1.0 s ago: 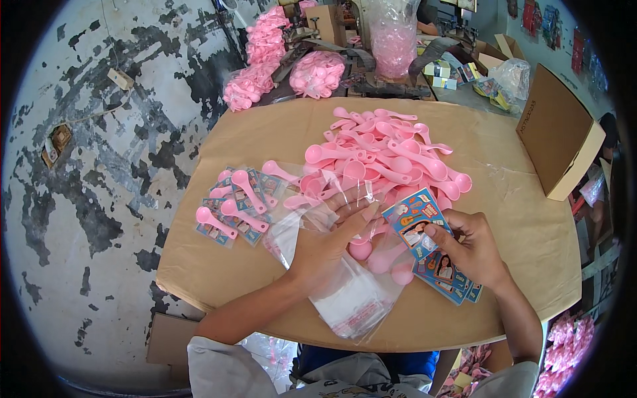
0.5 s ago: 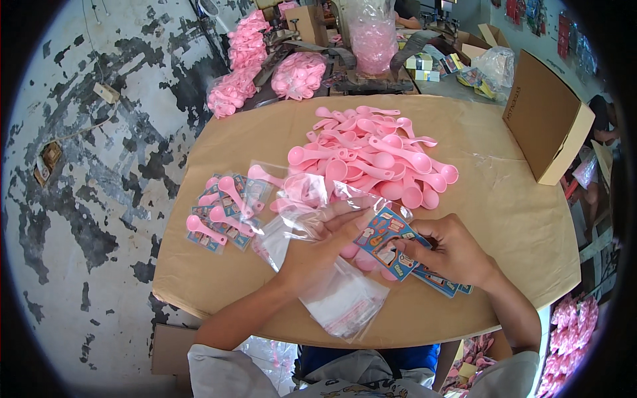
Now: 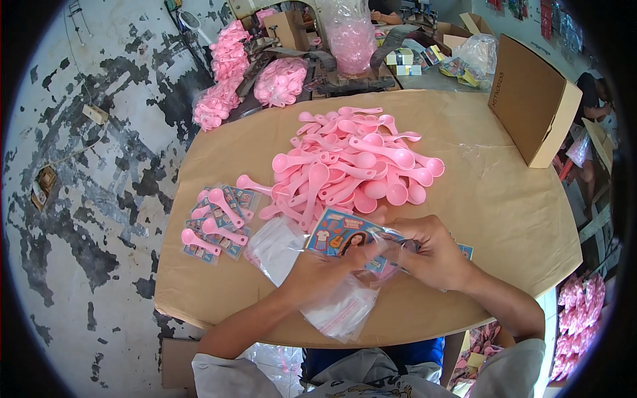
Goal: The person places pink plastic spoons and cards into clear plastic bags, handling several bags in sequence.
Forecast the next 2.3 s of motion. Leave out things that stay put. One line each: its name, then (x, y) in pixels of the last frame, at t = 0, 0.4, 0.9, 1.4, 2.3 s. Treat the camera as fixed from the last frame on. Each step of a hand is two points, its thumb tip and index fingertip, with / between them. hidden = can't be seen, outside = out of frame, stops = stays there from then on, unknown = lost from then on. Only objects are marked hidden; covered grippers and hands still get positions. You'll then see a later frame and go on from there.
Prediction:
blue printed card: (350, 242) (332, 270) (303, 226) (295, 223) (346, 242)
clear plastic bag: (356, 249) (361, 271) (330, 228) (321, 223) (352, 227)
pink plastic spoon: hidden hidden hidden (416, 203) (354, 219)
left hand: (369, 240)/(372, 215) (363, 255)/(363, 210) (346, 239)/(338, 198) (334, 235)/(326, 186) (365, 243)/(363, 204)
right hand: (380, 248)/(371, 240) (378, 252)/(372, 248) (425, 178)/(423, 169) (428, 191)/(416, 199) (367, 172)/(371, 178)

